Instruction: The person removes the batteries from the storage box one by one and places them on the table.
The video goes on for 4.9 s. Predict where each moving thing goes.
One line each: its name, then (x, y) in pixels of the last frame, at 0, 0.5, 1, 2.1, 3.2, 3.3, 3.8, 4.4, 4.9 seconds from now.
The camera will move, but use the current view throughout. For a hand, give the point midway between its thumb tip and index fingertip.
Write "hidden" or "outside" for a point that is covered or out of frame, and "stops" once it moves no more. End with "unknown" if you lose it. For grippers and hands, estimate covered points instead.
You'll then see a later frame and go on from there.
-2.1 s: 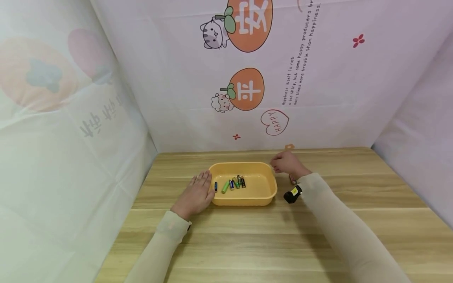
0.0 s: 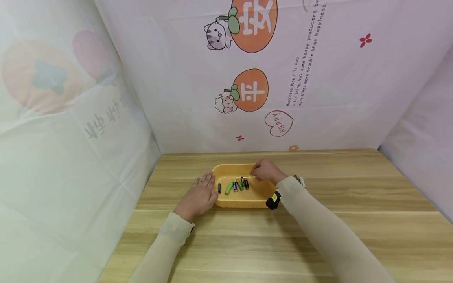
black battery: (246, 184) (246, 184) (247, 184) (252, 184) (249, 183) (250, 182) (252, 179) (255, 176) (261, 175)
right hand: (255, 173) (253, 178) (252, 182) (256, 184) (251, 181) (252, 180) (253, 177) (257, 174) (263, 172)

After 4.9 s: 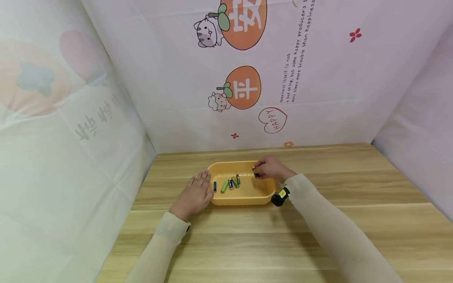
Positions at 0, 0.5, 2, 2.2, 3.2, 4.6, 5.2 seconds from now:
black battery: (256, 172) (262, 172) (286, 174) (289, 174) (299, 176) (303, 179) (303, 179)
right hand: (258, 170) (265, 169) (290, 171) (292, 172) (302, 173) (306, 177) (305, 176)

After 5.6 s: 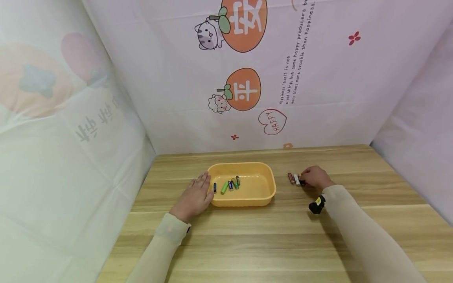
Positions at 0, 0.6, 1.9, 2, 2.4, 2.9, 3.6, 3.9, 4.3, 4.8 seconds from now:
right hand: (305, 177) (306, 177) (301, 166) (299, 165) (289, 161) (279, 162) (264, 163) (259, 164) (255, 168) (252, 170)

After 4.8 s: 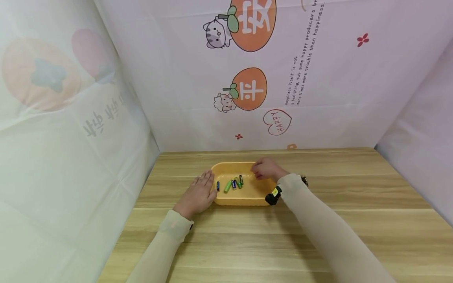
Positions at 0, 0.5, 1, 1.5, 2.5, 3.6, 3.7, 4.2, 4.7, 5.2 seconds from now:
dark green and black battery: (241, 180) (241, 180) (241, 180) (241, 180) (243, 182) (246, 178) (246, 178) (247, 177) (247, 176) (251, 175)
right hand: (255, 170) (250, 172) (247, 175) (246, 179) (248, 180) (247, 177) (248, 176) (249, 175) (250, 174) (254, 173)

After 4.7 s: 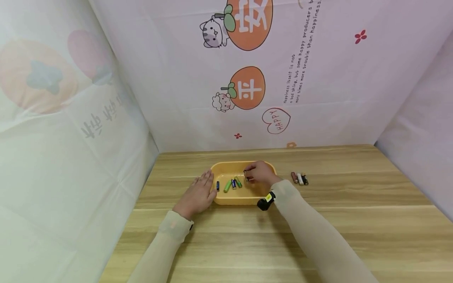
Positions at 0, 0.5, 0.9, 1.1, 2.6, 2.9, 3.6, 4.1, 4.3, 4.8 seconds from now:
dark green and black battery: (246, 175) (250, 175) (254, 172) (254, 172) (271, 169) (274, 169) (281, 171) (288, 171) (290, 172) (297, 173)
right hand: (249, 173) (253, 172) (256, 169) (258, 168) (274, 166) (276, 166) (284, 167) (291, 167) (293, 168) (300, 169)

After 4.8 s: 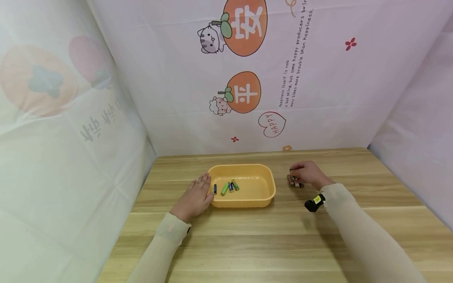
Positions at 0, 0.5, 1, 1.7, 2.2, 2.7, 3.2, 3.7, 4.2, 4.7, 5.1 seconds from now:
dark green and black battery: (292, 175) (299, 176) (303, 178) (305, 181) stops
right hand: (295, 170) (301, 171) (306, 172) (309, 177) (308, 177) (308, 178) (309, 178) (308, 178) (309, 174) (300, 168) (292, 166)

